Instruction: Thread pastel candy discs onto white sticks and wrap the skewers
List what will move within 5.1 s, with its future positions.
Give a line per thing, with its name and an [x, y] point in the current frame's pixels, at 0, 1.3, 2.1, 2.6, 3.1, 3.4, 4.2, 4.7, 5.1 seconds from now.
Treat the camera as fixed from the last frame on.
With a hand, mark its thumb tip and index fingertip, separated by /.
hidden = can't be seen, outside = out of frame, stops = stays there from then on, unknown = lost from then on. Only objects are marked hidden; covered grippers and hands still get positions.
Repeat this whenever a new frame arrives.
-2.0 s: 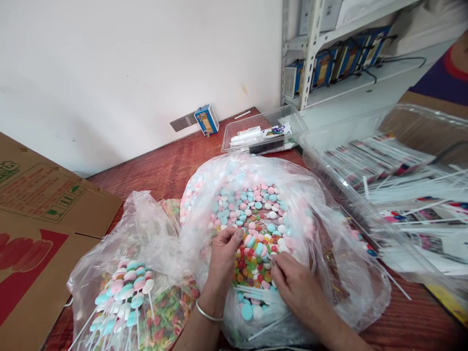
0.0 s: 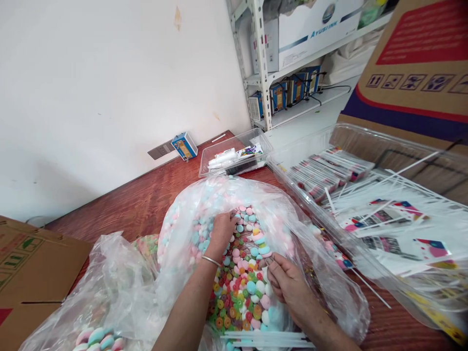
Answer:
candy skewer on white stick: [260, 243] [254, 271] [248, 278] [236, 277] [228, 286] [196, 335] outside outside outside
white stick threaded with candies: hidden hidden hidden hidden hidden hidden hidden [254, 347] outside
left hand: [236, 218]/[236, 219] [235, 261]/[232, 250] [238, 264]/[236, 256] [219, 259]/[225, 261] [199, 277]/[214, 271] [175, 325]/[193, 302] outside outside outside/[229, 329]
right hand: [264, 258]/[267, 270] [262, 293]/[265, 308] [253, 295]/[256, 311] [247, 292]/[249, 308] [250, 330]/[248, 314] outside [261, 333]/[261, 338] [263, 335]/[264, 338] outside

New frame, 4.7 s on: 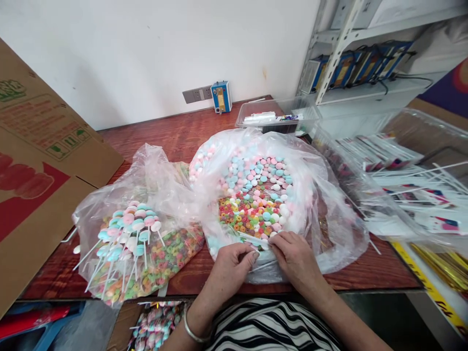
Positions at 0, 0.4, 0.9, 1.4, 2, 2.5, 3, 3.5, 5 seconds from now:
white stick threaded with candies: [262, 248] [262, 240] [268, 240] [287, 228] [277, 225] [317, 209] [308, 212] [304, 212] [303, 212]
left hand: [257, 252]/[261, 261] [252, 232]/[254, 225] [251, 236]/[256, 225] [269, 252]/[275, 235] [262, 234]/[259, 220] [240, 199]/[249, 196] [259, 199]/[262, 201] [251, 193]/[259, 193] [268, 192]/[276, 191]
right hand: [273, 242]/[270, 246] [278, 246]/[273, 247] [289, 239]/[281, 236] [288, 221]/[282, 225] [283, 219]/[269, 213] [315, 215]/[309, 215] [306, 216]/[301, 218] [305, 217]/[302, 222] [305, 217]/[302, 224]

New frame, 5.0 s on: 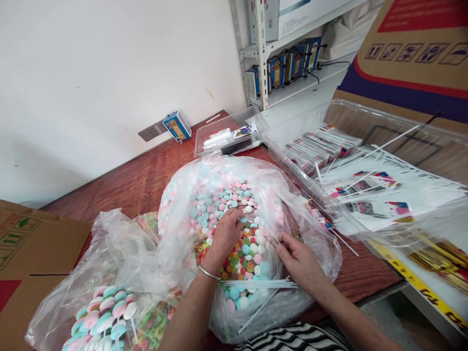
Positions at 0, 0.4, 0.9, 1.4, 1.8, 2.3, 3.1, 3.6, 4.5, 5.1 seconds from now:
white stick threaded with candies: [275, 238] [273, 238] [270, 235] [261, 231] [247, 244] [248, 247] [235, 256] [223, 254] [235, 256] [233, 258]
blue and pink candy disc: hidden hidden hidden [244, 232] [233, 229] [238, 233] [233, 256] [222, 254] [235, 256] [234, 258]
left hand: [240, 222]/[247, 218] [241, 220]/[246, 221] [244, 222]/[244, 220] [251, 236]/[246, 229] [237, 231]/[233, 226] [241, 238]/[240, 230] [209, 254]/[215, 253] [211, 254]/[216, 254] [211, 254]/[212, 251] [218, 257]/[221, 255]
right hand: [277, 245]/[278, 252] [276, 245]/[277, 253] [272, 243]/[271, 250] [260, 238]/[256, 238] [256, 257]/[258, 270] [254, 256]/[258, 271] [248, 263]/[248, 267] [234, 260]/[234, 260] [241, 262]/[246, 268] [241, 264]/[246, 271]

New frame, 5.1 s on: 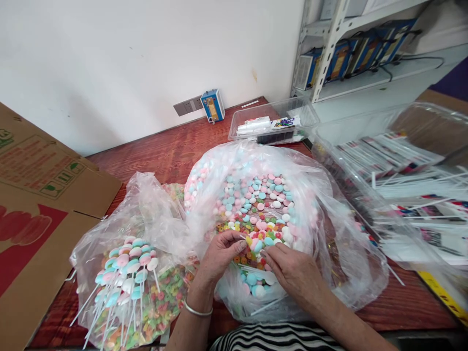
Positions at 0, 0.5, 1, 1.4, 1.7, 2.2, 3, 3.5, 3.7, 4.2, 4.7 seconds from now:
white stick threaded with candies: [257, 246] [267, 241] [290, 222] [299, 220] [297, 221] [293, 222] [284, 234] [281, 232] [281, 233] [276, 226] [273, 229]
blue and pink candy disc: [258, 247] [267, 242] [292, 224] [301, 224] [300, 224] [294, 225] [286, 236] [283, 235] [282, 236] [280, 230] [277, 232]
pastel candy disc: hidden hidden hidden hidden hidden [271, 200] [267, 209] [268, 214] [270, 218] [270, 219] [267, 223]
left hand: [246, 241]/[247, 240] [260, 234]/[263, 234] [262, 208]/[269, 209] [263, 194]/[265, 195] [263, 195]/[264, 194] [277, 200]/[273, 199] [273, 214]/[267, 207] [271, 220]/[271, 212] [272, 225]/[274, 216] [242, 229]/[249, 222] [229, 213]/[234, 208]
right hand: [266, 255]/[268, 262] [275, 251]/[269, 258] [291, 229]/[291, 244] [303, 229]/[296, 240] [303, 229]/[294, 239] [299, 234]/[296, 246] [289, 246]/[293, 261] [283, 241]/[283, 256] [283, 241]/[283, 256] [285, 235]/[290, 252] [284, 238]/[289, 254]

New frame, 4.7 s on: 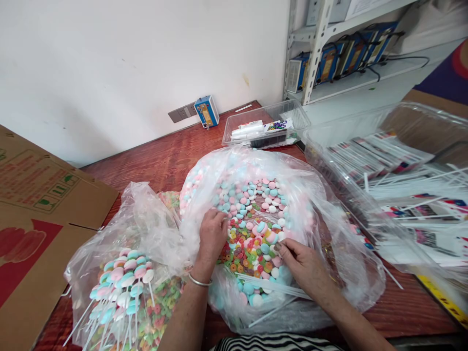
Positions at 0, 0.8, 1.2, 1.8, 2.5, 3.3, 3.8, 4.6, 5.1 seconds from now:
white stick threaded with candies: [268, 235] [261, 239] [262, 237] [267, 237] [264, 235] [265, 239] [282, 228] [296, 222] [298, 223]
blue and pink candy disc: [272, 238] [266, 243] [267, 242] [272, 242] [268, 240] [268, 243] [285, 232] [299, 228] [300, 228]
pastel candy disc: [262, 229] [255, 233] [256, 232] [264, 235] [258, 228] [260, 235] [280, 222] [293, 216] [295, 217]
left hand: [225, 220]/[230, 214] [250, 228]/[246, 226] [249, 224]/[247, 227] [248, 222]/[250, 221] [248, 221]/[249, 219] [254, 226]/[265, 228] unknown
right hand: [279, 245]/[285, 260] [274, 249]/[276, 265] [274, 251]/[277, 265] [278, 249]/[281, 263] [278, 252]/[271, 254] [279, 255]/[272, 259] [285, 239]/[278, 245] [299, 235]/[288, 234] [299, 235]/[289, 235]

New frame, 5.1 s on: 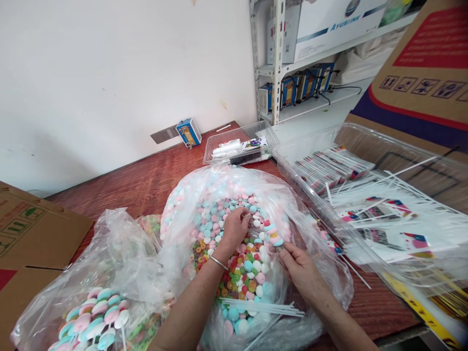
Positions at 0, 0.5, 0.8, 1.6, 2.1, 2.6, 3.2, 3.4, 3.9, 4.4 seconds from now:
white stick threaded with candies: [275, 236] [275, 236] [276, 236] [275, 239] [275, 236] [268, 236] [252, 266] [253, 265] [252, 262] [244, 259]
blue and pink candy disc: [277, 241] [278, 241] [279, 241] [277, 243] [278, 240] [271, 243] [258, 274] [259, 273] [257, 270] [249, 267]
pastel candy disc: [272, 230] [272, 230] [274, 230] [272, 233] [271, 229] [265, 229] [247, 257] [248, 256] [248, 254] [242, 252]
white and pink candy disc: hidden hidden hidden hidden [245, 213] [254, 248] [234, 240] [235, 241] [239, 242] [235, 242]
left hand: [248, 216]/[251, 217] [255, 223]/[260, 224] [238, 218]/[243, 217] [246, 215]/[251, 214] [248, 216]/[249, 209] [255, 249]/[258, 236] [236, 242]/[236, 229] [236, 243]/[235, 229] [240, 246]/[240, 232] [230, 242]/[236, 233]
right hand: [277, 248]/[269, 249] [277, 248]/[269, 248] [279, 249]/[270, 247] [278, 249]/[268, 245] [277, 247]/[269, 248] [262, 254]/[260, 248] [262, 283]/[269, 301] [262, 283]/[269, 301] [258, 276]/[261, 294] [251, 276]/[252, 291]

